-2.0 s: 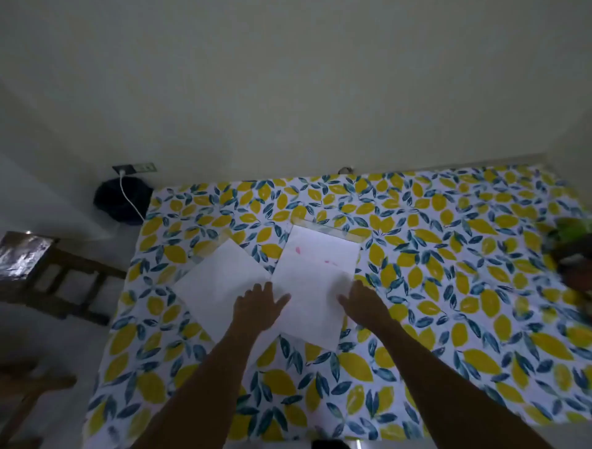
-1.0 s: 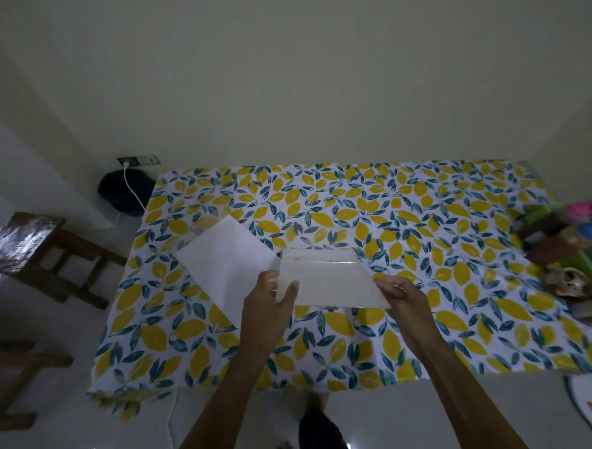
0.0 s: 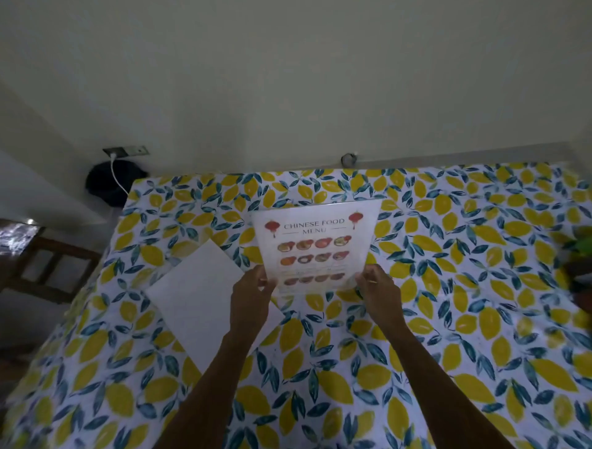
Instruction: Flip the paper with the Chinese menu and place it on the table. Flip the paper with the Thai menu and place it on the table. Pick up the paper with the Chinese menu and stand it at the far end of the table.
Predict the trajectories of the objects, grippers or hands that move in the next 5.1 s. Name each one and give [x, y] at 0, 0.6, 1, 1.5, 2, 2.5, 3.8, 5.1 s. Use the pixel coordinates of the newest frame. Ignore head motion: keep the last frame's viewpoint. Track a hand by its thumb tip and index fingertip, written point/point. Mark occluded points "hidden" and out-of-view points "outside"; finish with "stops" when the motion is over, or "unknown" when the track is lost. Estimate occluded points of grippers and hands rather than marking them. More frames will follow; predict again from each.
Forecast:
Thai food menu in clear stand: [208, 304] [208, 304] [211, 311] [198, 335] [168, 371] [185, 287] [196, 259] [188, 263]
left hand: [276, 279]/[274, 278] [268, 292]/[257, 285] [201, 364]/[186, 357] [150, 374]/[144, 373] [64, 412]/[85, 373] [122, 302]/[116, 304] [167, 289]/[160, 280] [278, 296]/[259, 273]
right hand: [359, 273]/[361, 279] [352, 300]/[358, 303] [271, 339]/[272, 334] [244, 372]/[256, 354] [212, 402]/[215, 385] [227, 286]/[236, 293] [245, 287]/[248, 298] [360, 299]/[368, 279]

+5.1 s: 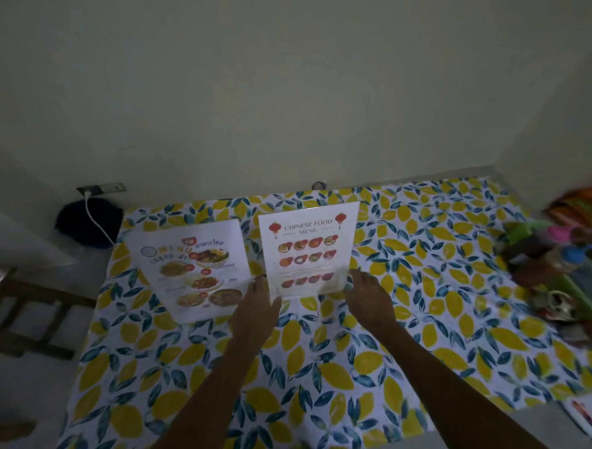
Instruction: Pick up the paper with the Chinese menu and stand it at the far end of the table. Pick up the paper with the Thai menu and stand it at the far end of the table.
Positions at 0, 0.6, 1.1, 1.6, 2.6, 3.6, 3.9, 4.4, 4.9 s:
Chinese food menu in clear stand: [308, 253] [314, 250] [395, 228] [494, 153] [492, 162] [495, 164] [495, 164] [495, 164] hidden
left hand: [279, 295]/[260, 278] [287, 273]/[274, 270] [360, 252]/[349, 240] [465, 179]/[454, 173] [470, 181]/[462, 181] [485, 193]/[459, 191] [444, 231]/[421, 219] [296, 330]/[264, 321] [191, 331]/[164, 328]
right hand: [349, 291]/[353, 274] [350, 265]/[359, 269] [431, 250]/[443, 256] [530, 172]/[540, 174] [519, 177]/[520, 179] [530, 187]/[527, 177] [485, 220]/[481, 203] [350, 299]/[345, 268] [267, 297]/[269, 273]

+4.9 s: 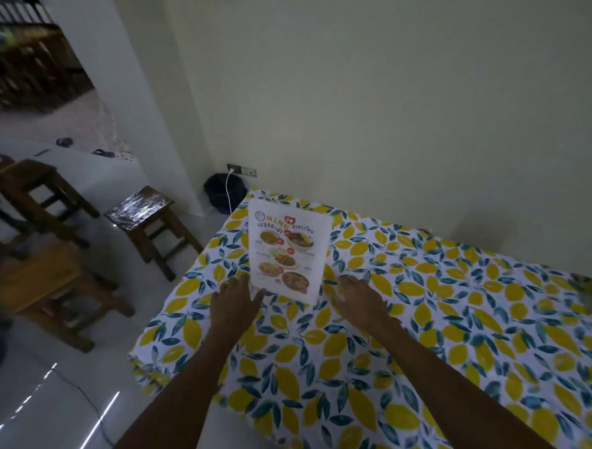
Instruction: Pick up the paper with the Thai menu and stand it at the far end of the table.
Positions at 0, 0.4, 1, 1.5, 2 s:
Thai food menu in clear stand: [287, 252] [288, 248] [277, 186] [274, 176] [275, 175]
left hand: [264, 290]/[246, 279] [258, 262]/[247, 248] [253, 194]/[254, 190] [251, 184]/[252, 182] [251, 187]/[249, 182]
right hand: [331, 295]/[341, 278] [315, 284]/[322, 289] [302, 216]/[307, 221] [296, 202]/[298, 204] [296, 202]/[299, 207]

